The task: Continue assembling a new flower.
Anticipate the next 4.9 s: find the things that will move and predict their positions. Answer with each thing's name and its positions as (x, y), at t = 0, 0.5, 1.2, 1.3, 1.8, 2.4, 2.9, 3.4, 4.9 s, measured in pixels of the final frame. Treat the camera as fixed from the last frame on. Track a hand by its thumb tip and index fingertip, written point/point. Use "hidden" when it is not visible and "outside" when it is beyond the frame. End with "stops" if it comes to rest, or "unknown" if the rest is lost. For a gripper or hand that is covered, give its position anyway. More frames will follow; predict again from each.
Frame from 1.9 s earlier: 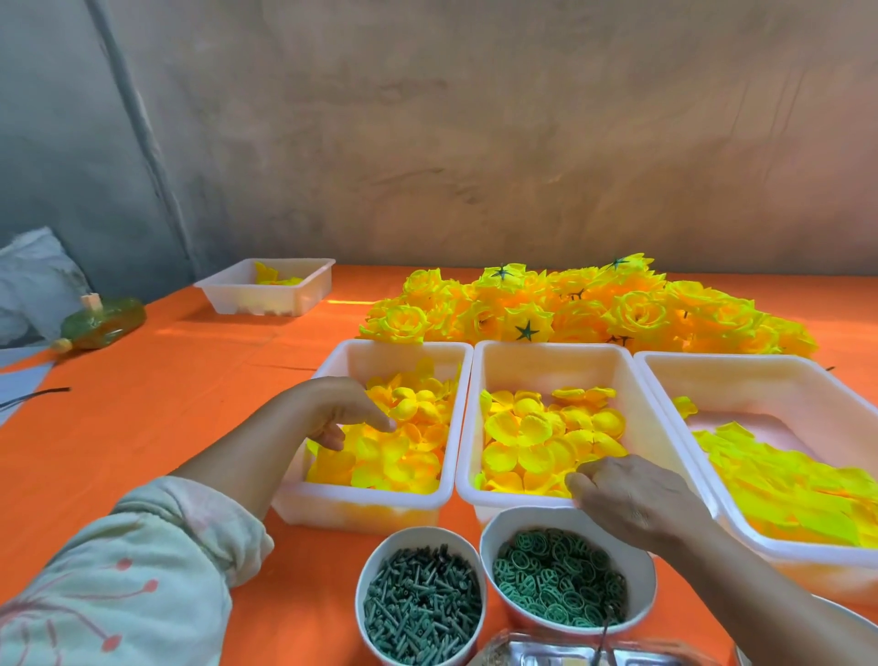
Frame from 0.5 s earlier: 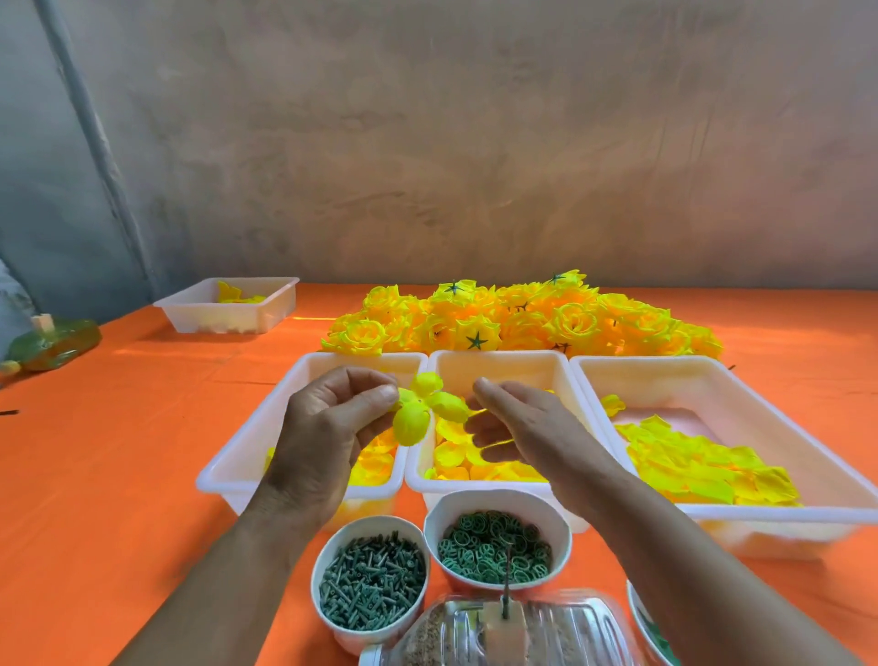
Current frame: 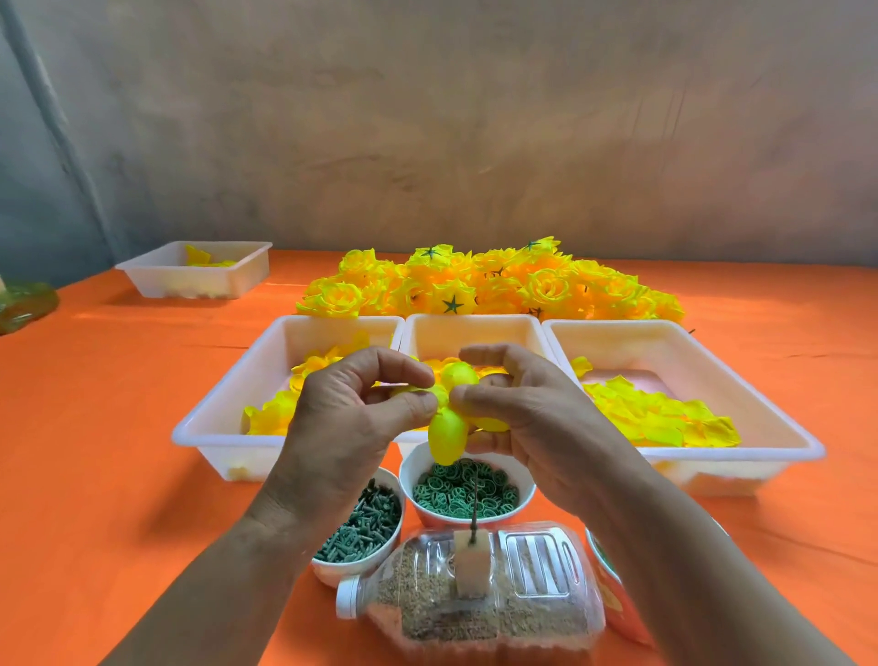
small yellow four-lobed petal piece: (454, 408) (472, 463) (470, 475) (471, 474) (474, 477) (476, 477) (475, 517) (475, 525) (477, 549)
left hand: (441, 403)/(436, 378) (454, 459)/(454, 427) (480, 480)/(461, 440) (474, 481)/(463, 444) (487, 491)/(465, 441) (472, 473)/(464, 438) (472, 522)/(466, 474) (465, 523)/(465, 486) (482, 551)/(493, 476)
right hand: (445, 392)/(450, 351) (460, 449)/(469, 398) (471, 459)/(471, 406) (469, 455)/(475, 406) (472, 458)/(486, 411) (480, 465)/(484, 416) (475, 491)/(477, 448) (475, 503)/(472, 481) (525, 487)/(522, 484)

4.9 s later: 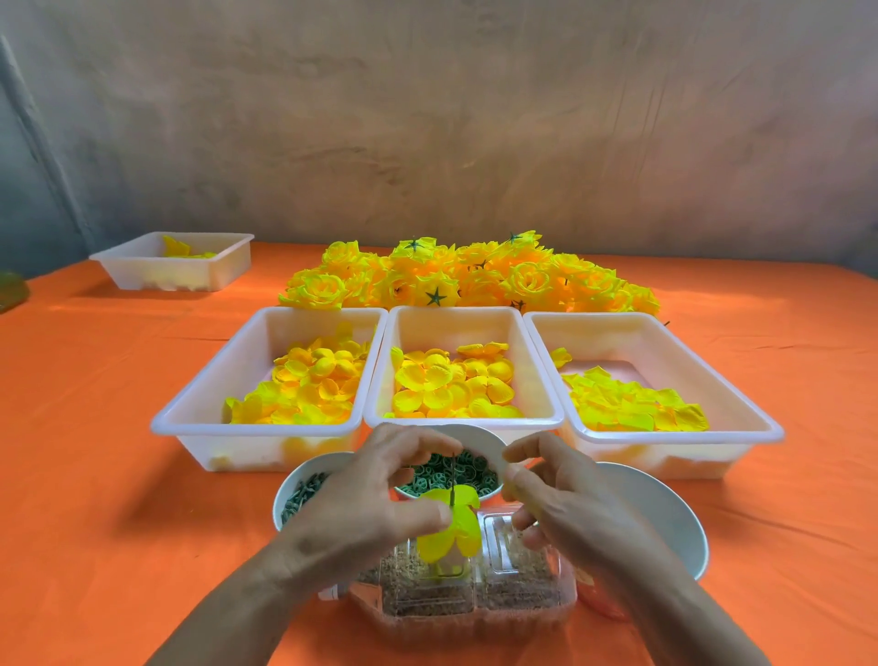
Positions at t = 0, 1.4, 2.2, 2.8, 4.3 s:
left hand: (455, 521)/(467, 453) (481, 517)/(476, 503) (485, 521)/(481, 505) (489, 518)/(480, 505) (465, 521)/(456, 506)
right hand: (500, 465)/(497, 462) (452, 435)/(440, 443) (436, 473)/(436, 446) (423, 477)/(421, 452) (438, 497)/(430, 491)

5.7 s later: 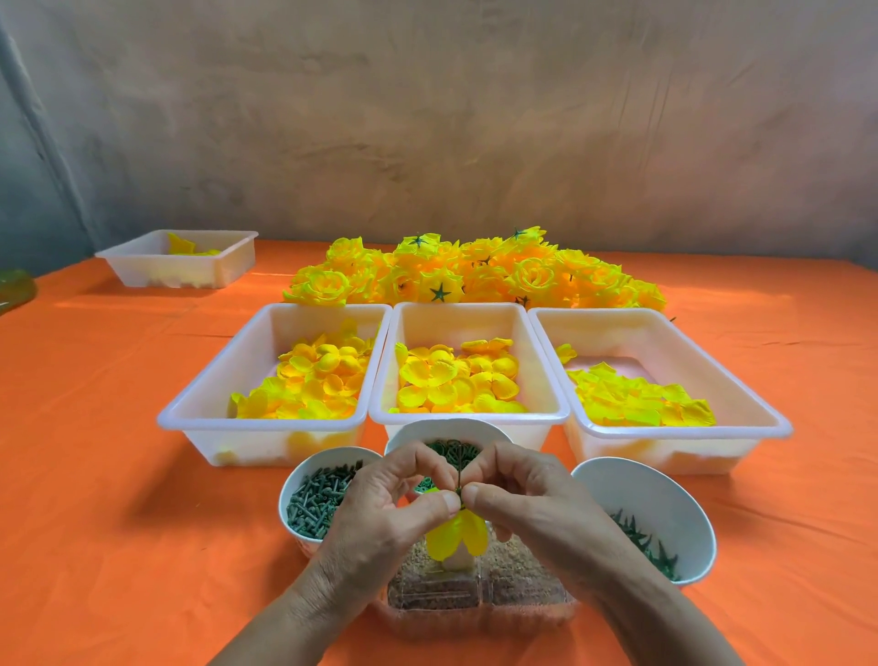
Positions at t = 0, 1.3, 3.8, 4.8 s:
left hand: (461, 505)/(452, 499) (486, 504)/(468, 501) unknown
right hand: (462, 496)/(457, 499) (480, 474)/(467, 477) unknown

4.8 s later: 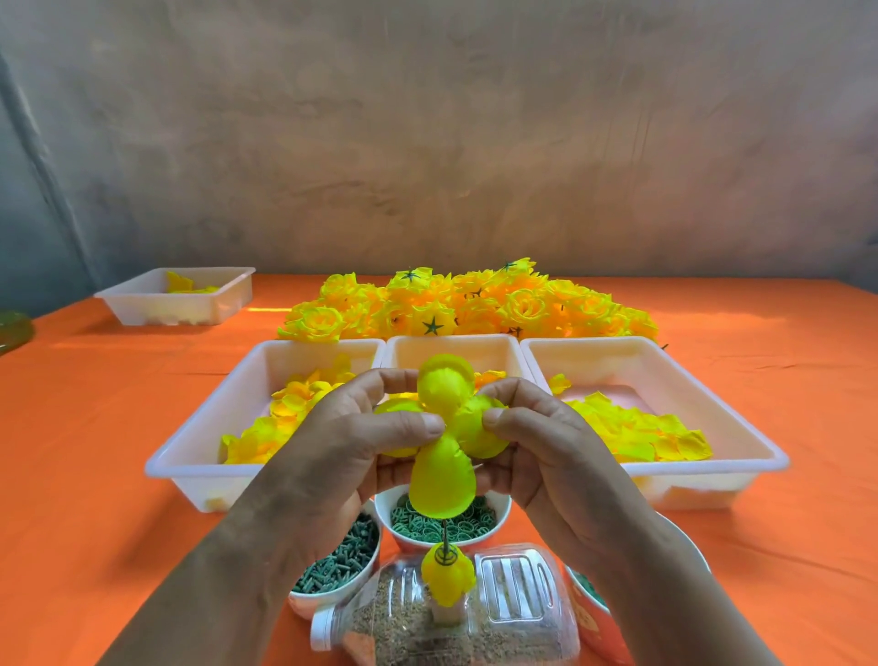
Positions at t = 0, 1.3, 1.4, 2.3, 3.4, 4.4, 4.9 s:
large yellow four-lobed petal piece: (443, 431) (443, 495) (445, 495) (446, 501) (446, 555) (443, 566) (443, 566)
left hand: (429, 430)/(449, 396) (440, 499)/(435, 433) (442, 498)/(434, 433) (436, 508)/(436, 445) (427, 558)/(432, 519) (395, 420)/(386, 407) (392, 418)/(392, 406)
right hand: (481, 421)/(474, 412) (451, 480)/(456, 460) (452, 483)/(458, 461) (453, 491)/(457, 468) (451, 543)/(453, 512) (457, 419)/(460, 426) (402, 392)/(402, 370)

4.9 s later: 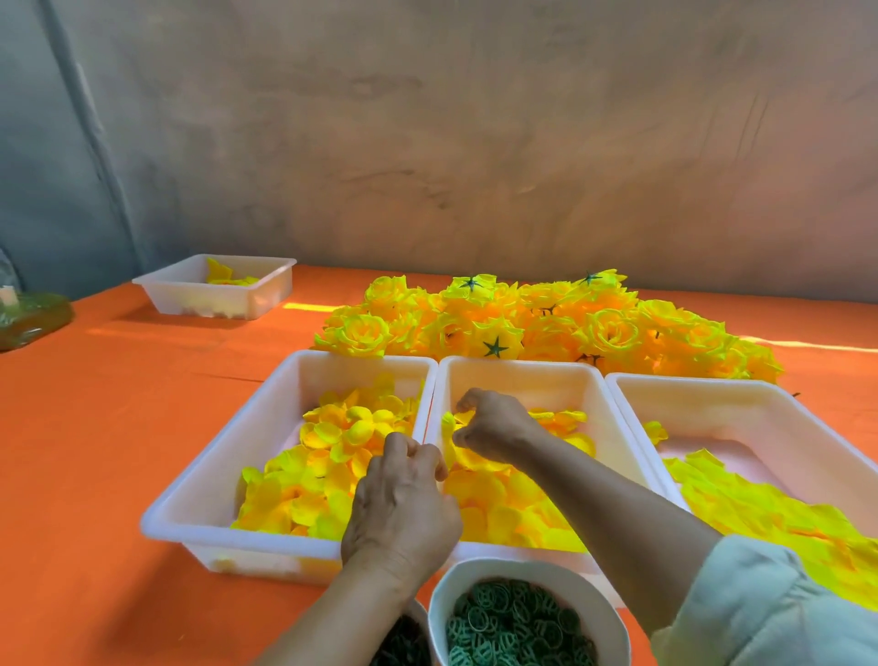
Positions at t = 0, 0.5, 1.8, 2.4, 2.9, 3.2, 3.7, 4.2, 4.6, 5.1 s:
large yellow four-lobed petal piece: (457, 427) (461, 403) (623, 615) outside outside outside outside outside outside outside
left hand: (446, 477)/(446, 460) (440, 477)/(441, 462) (625, 640)/(577, 517) outside/(588, 510) outside/(648, 657) outside outside outside outside outside
right hand: (455, 434)/(456, 403) (453, 391)/(470, 390) (642, 614)/(639, 555) (609, 604)/(636, 559) (595, 622)/(605, 539) (589, 659)/(596, 576) outside/(582, 614) outside/(580, 615) outside/(576, 618) outside/(582, 627)

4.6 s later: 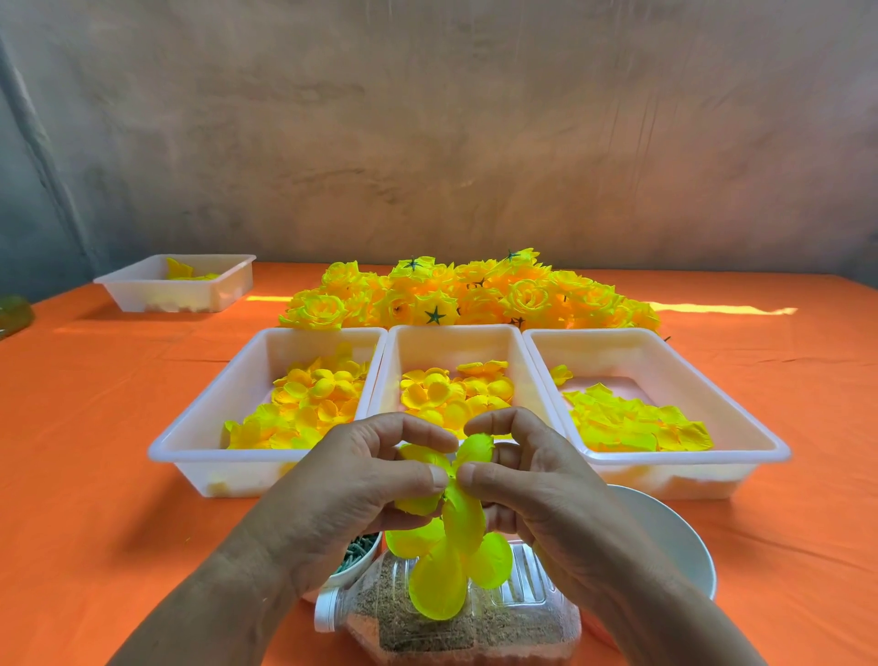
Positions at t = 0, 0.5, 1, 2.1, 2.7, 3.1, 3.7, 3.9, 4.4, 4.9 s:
large yellow four-lobed petal piece: (451, 485) (451, 486) (453, 486) (450, 489) (452, 504) (449, 523) (449, 529) (447, 532) (449, 539) (455, 548)
left hand: (449, 480)/(464, 445) (448, 485)/(464, 446) (449, 484)/(467, 442) (458, 490)/(463, 451) (453, 506)/(462, 475) (445, 518)/(460, 493) (442, 522)/(457, 498) (437, 531)/(452, 504) (429, 509)/(430, 476) (510, 565)/(506, 521)
right hand: (450, 474)/(455, 430) (451, 478)/(458, 434) (455, 476)/(460, 435) (453, 479)/(458, 436) (455, 497)/(457, 454) (456, 517)/(458, 476) (459, 519)/(459, 479) (463, 527)/(460, 486) (467, 501)/(484, 484) (510, 466)/(511, 463)

